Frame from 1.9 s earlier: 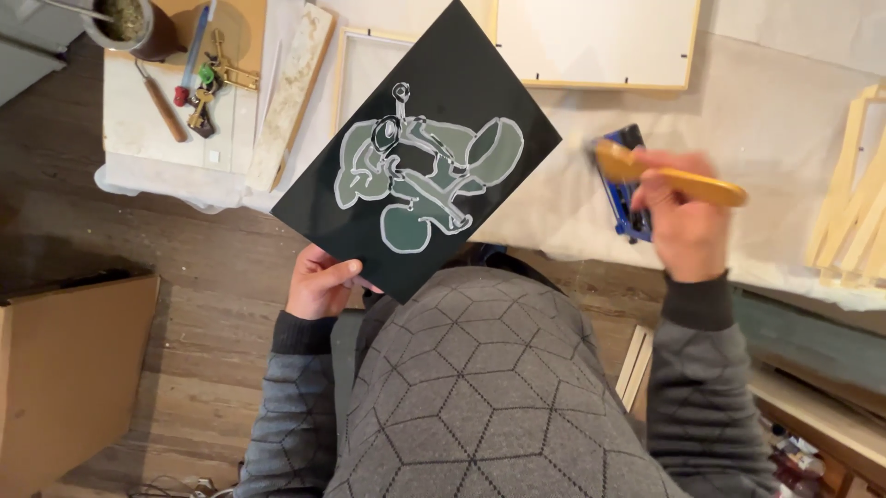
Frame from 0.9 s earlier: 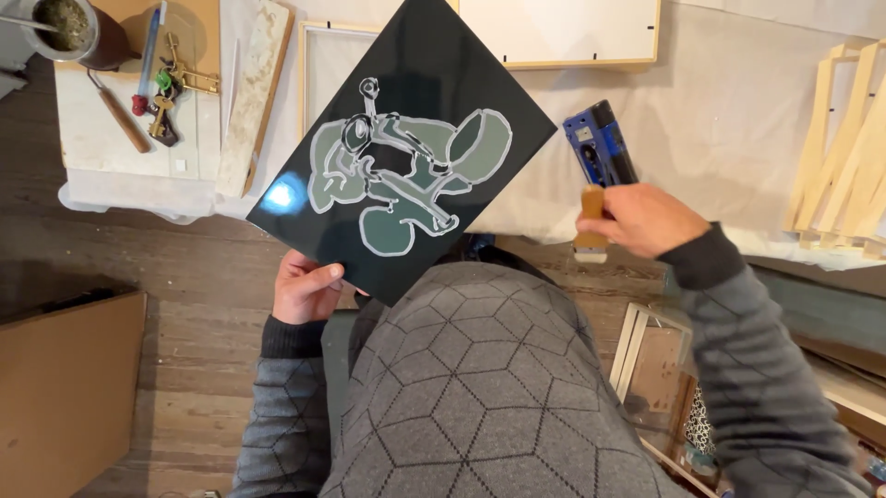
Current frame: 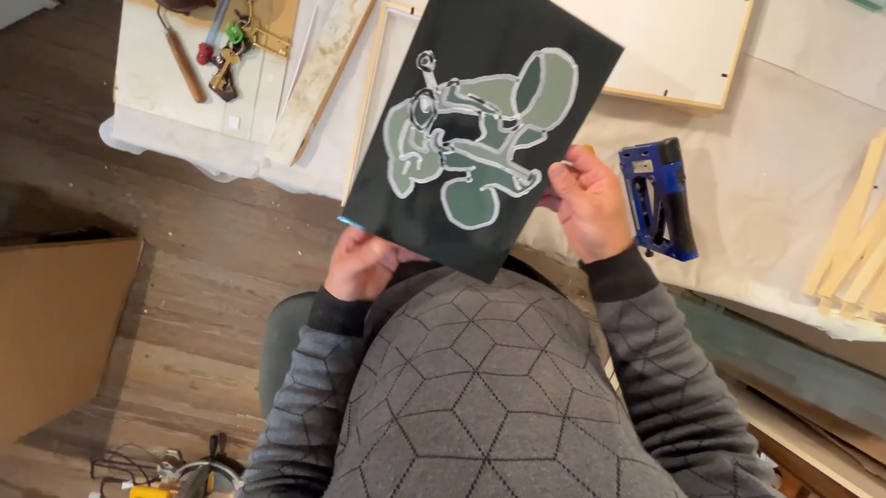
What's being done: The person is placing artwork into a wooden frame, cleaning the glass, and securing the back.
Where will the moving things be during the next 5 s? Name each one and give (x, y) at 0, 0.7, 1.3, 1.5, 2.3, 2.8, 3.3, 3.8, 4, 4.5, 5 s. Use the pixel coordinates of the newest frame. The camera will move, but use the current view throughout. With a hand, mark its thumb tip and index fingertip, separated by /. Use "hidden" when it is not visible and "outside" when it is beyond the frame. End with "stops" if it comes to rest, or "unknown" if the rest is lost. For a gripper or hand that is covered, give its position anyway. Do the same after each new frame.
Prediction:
dark cartoon art print with white back: (480, 131) (488, 139) (479, 144) (475, 133) (475, 123) (476, 123) (478, 119) stops
left hand: (383, 242)/(401, 207) (386, 128)/(390, 105) (408, 133)/(411, 112) (406, 120)/(411, 99) (407, 112)/(414, 88) (407, 115)/(412, 89) (409, 113)/(414, 87) (408, 116)/(413, 85) stops
right hand: (558, 166)/(545, 152) (590, 149)/(577, 129) (532, 184)/(542, 158) (530, 172)/(541, 146) (529, 159)/(541, 133) (530, 157)/(542, 129) stops

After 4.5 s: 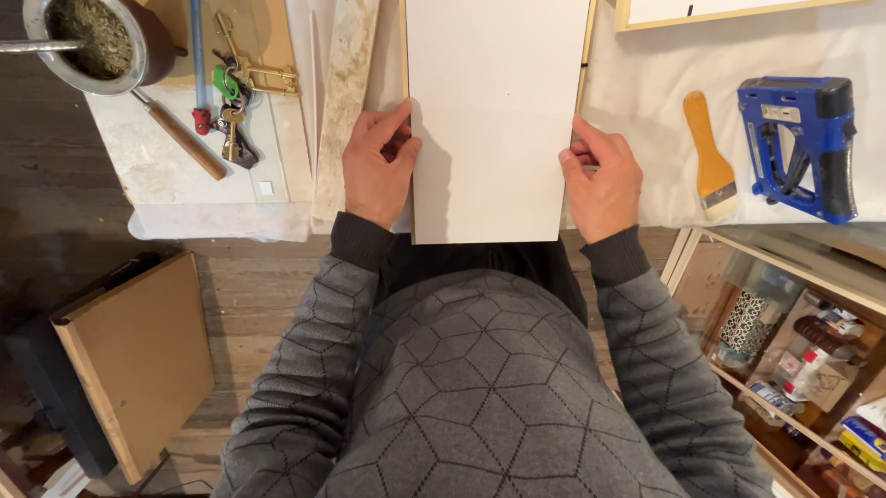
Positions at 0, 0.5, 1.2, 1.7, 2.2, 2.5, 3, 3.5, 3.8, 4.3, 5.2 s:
left hand: (416, 145)/(412, 104) (421, 146)/(415, 100) (419, 156)/(402, 107) (415, 182)/(397, 140) (418, 189)/(407, 150) (421, 190)/(409, 152) (418, 194)/(406, 156) (418, 154)/(403, 106) (417, 146)/(403, 95) (414, 144)/(398, 94) (443, 15)/(431, 17)
right hand: (566, 155)/(575, 119) (564, 158)/(576, 119) (560, 170)/(589, 121) (562, 202)/(575, 180) (566, 204)/(577, 185) (566, 207)/(573, 190) (564, 213)/(558, 196) (585, 106)/(595, 69) (592, 94)/(589, 61) (579, 94)/(567, 60) (533, 27)/(557, 11)

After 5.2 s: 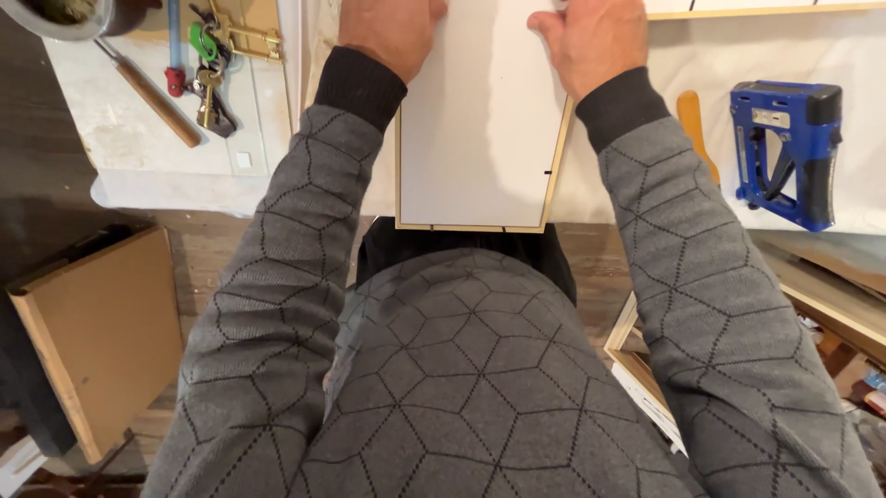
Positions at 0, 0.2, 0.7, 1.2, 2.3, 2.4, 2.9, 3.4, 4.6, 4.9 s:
blue staple gun: (784, 154) (784, 154) (784, 154) (784, 154) (784, 154) (784, 154) (784, 154) (784, 154) (766, 174) (757, 184)
worn wooden plank: (320, 62) (320, 62) (320, 62) (320, 62) (320, 62) (320, 62) (320, 62) (320, 62) (341, 43) (353, 52)
left hand: (441, 1)/(428, 1) (442, 6)/outside (438, 13)/outside (454, 26)/outside (434, 236)/(402, 181) (435, 233)/(403, 181) (440, 224)/(401, 174) (440, 225)/(401, 165) (354, 120)/(300, 93) (365, 122)/(330, 95)
right hand: (533, 22)/(559, 8) (535, 30)/outside (531, 32)/outside (519, 33)/(544, 13) (520, 236)/(560, 189) (521, 234)/(559, 189) (518, 230)/(558, 179) (520, 228)/(579, 169) (753, 152)/(757, 146) (735, 180)/(736, 190)

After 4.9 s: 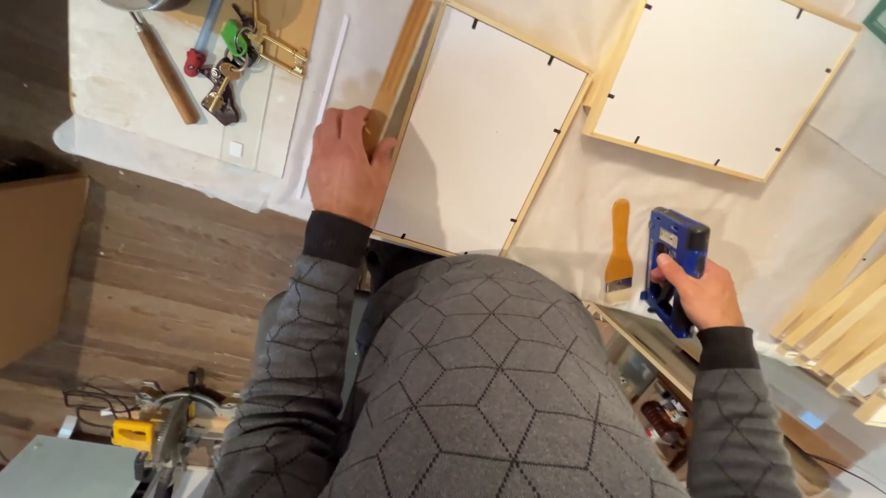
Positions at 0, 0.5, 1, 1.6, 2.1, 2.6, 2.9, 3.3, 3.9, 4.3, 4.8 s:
blue staple gun: (676, 268) (523, 130) (473, 100) (476, 103) (567, 214) (589, 227) (605, 228) (609, 230) (603, 230) (513, 204) (442, 189)
worn wooden plank: (392, 86) (408, 72) (413, 74) (414, 74) (417, 64) (420, 64) (421, 69) (416, 78) (409, 105) stops
left hand: (391, 146)/(369, 117) (422, 105)/(391, 49) (426, 98)/(399, 38) (424, 105)/(398, 40) (422, 120)/(398, 59) (423, 119)/(400, 61) (425, 125)/(402, 65) (423, 138)/(396, 75) (409, 178)/(385, 120) (406, 185)/(381, 135) (404, 180)/(381, 138)
right hand: (664, 261)/(663, 269) (523, 157)/(543, 140) (472, 125)/(502, 114) (470, 131)/(506, 120) (558, 234)/(579, 230) (580, 247)/(598, 245) (593, 242)/(608, 237) (598, 243)/(613, 236) (593, 242)/(610, 240) (510, 231)/(531, 220) (444, 212)/(469, 199)

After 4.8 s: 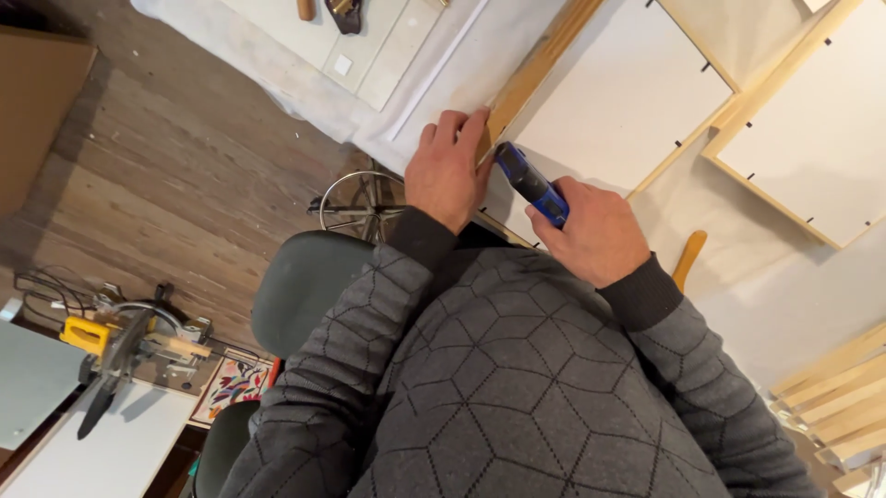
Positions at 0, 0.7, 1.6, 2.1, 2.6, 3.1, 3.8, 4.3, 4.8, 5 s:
blue staple gun: (533, 185) (534, 183) (633, 77) (641, 55) (642, 53) (647, 56) (831, 337) (803, 323) stops
worn wooden plank: (523, 86) (530, 79) (554, 34) (557, 29) (555, 26) (558, 29) (502, 13) (491, 46) stops
left hand: (491, 161)/(485, 109) (487, 164)/(484, 111) (546, 70)/outside (548, 69)/outside (547, 70)/outside (550, 65)/outside (524, 51)/outside (583, 41)/(570, 29) (573, 67)/(552, 45) (549, 112)/(537, 70)
right hand: (531, 213)/(559, 205) (534, 210)/(563, 210) (601, 122)/(639, 113) (603, 113)/(642, 108) (602, 114)/(642, 111) (605, 112)/(647, 112) (787, 311)/(765, 318) (787, 306)/(777, 306) (799, 321)/(794, 324) (702, 249)/(711, 238)

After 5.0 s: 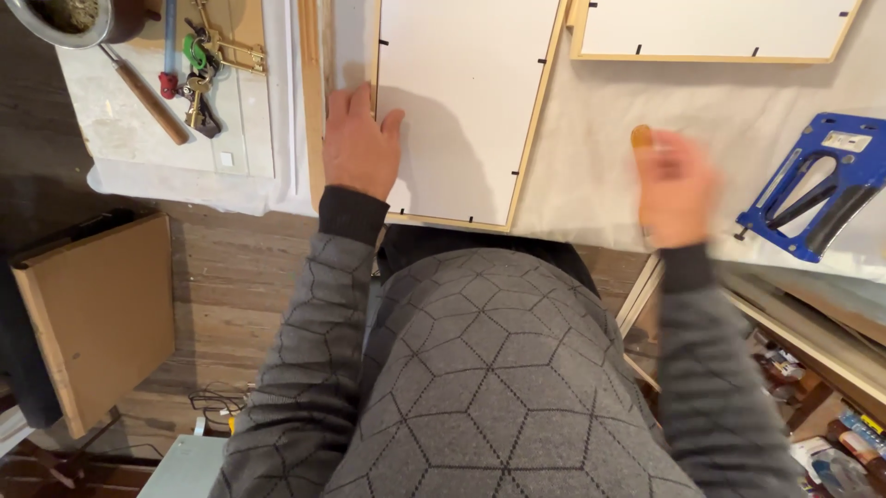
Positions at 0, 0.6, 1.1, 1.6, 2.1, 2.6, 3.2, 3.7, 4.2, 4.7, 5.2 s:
dark cartoon art print with white back: (458, 94) (445, 106) (505, 118) (505, 146) (500, 164) (495, 145) (492, 136) (495, 153) (501, 179) (486, 149) (478, 143)
light wooden picture frame: (458, 94) (445, 106) (505, 118) (505, 146) (503, 164) (495, 145) (492, 136) (495, 153) (503, 179) (486, 149) (478, 143)
left hand: (397, 115)/(366, 88) (343, 125)/(323, 76) (359, 162)/(356, 122) (370, 159)/(380, 128) (384, 165)/(397, 137) (369, 167)/(376, 135) (368, 181)/(372, 140) (373, 170)/(386, 134) (389, 179)/(406, 145) (384, 186)/(389, 150) (398, 178)/(384, 143)
right hand: (652, 158)/(658, 142) (565, 143)/(558, 111) (634, 168)/(649, 121) (581, 236)/(636, 186) (552, 267)/(622, 214) (583, 217)/(608, 152) (594, 175)/(591, 128) (590, 207)/(609, 147) (576, 250)/(608, 198) (568, 199)/(576, 162) (551, 179)/(561, 149)

